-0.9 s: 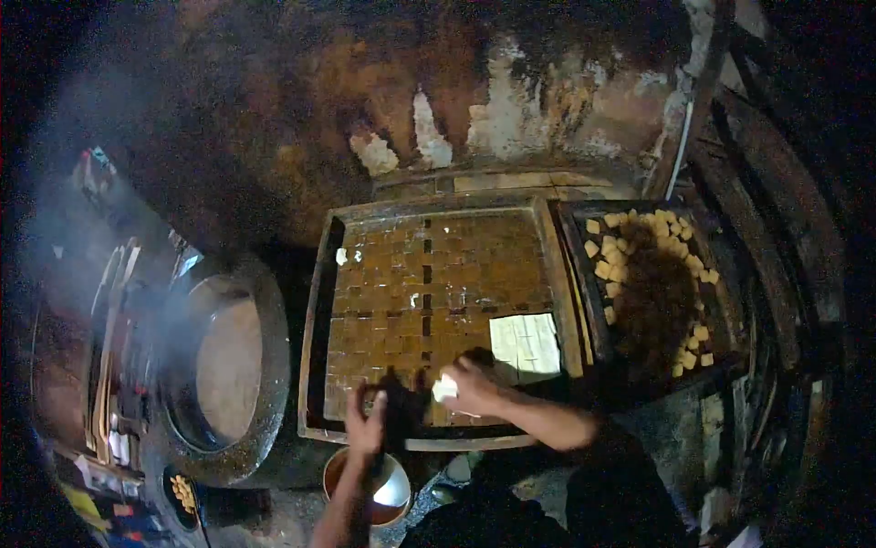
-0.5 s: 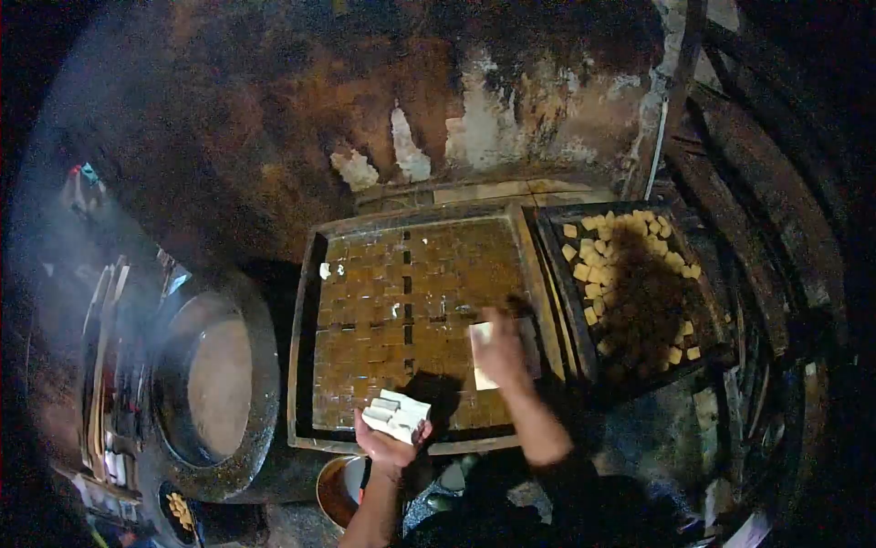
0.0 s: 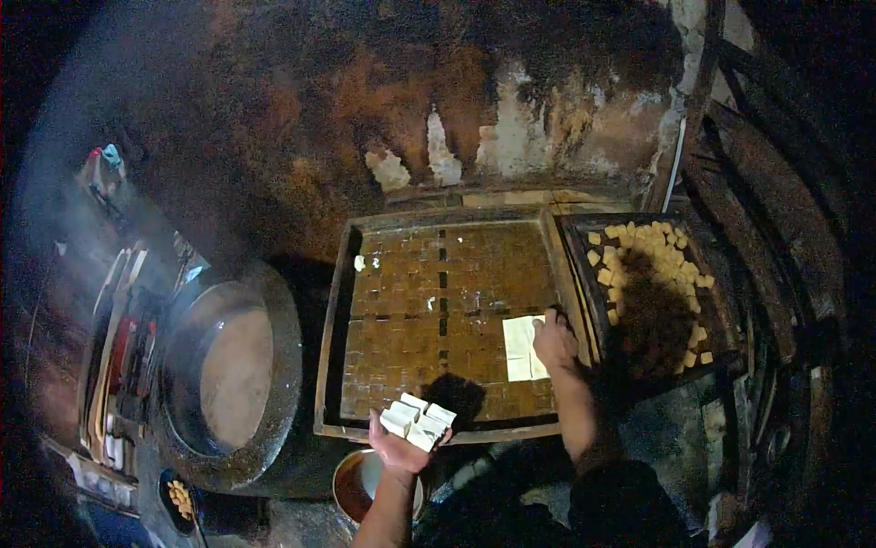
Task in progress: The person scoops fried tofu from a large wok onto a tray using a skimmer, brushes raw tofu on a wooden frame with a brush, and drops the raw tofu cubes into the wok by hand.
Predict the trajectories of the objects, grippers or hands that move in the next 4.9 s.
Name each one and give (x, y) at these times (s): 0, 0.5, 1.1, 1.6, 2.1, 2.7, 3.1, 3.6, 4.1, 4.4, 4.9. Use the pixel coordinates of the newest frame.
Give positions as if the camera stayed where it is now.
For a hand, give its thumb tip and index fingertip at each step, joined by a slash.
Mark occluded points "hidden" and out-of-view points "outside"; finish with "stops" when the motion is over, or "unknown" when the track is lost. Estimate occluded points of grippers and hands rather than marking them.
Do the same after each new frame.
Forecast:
handful of white raw tofu cubes: (418, 421) (387, 443) (404, 439) (414, 435) (420, 415) (427, 405) (420, 406) (401, 405) (299, 423) (227, 421) (221, 406)
block of cut white raw tofu: (526, 342) (521, 344) (525, 339) (489, 353) (493, 333) hidden hidden hidden hidden hidden hidden
small white raw tofu pieces: (520, 371) (520, 371) (520, 371) (520, 371) (520, 371) (520, 371) (491, 375) (442, 399) hidden hidden hidden
left hand: (367, 413)/(406, 395) (338, 431)/(376, 417) (360, 425)/(396, 413) (372, 421)/(413, 411) (379, 402)/(414, 392) (380, 400)/(423, 377) (369, 403)/(410, 377) (349, 404)/(386, 378) (250, 430)/(268, 403) (198, 418)/(208, 408) (239, 390)/(238, 387)
right hand: (536, 324)/(551, 313) (520, 318)/(543, 316) (517, 311)/(524, 311) (472, 345)/(492, 321) (494, 309)/(475, 325) (495, 367)/(489, 347) (490, 383)/(485, 363) (456, 402)/(454, 375) (333, 423)/(337, 400) (345, 423)/(344, 406) (358, 421)/(364, 418)

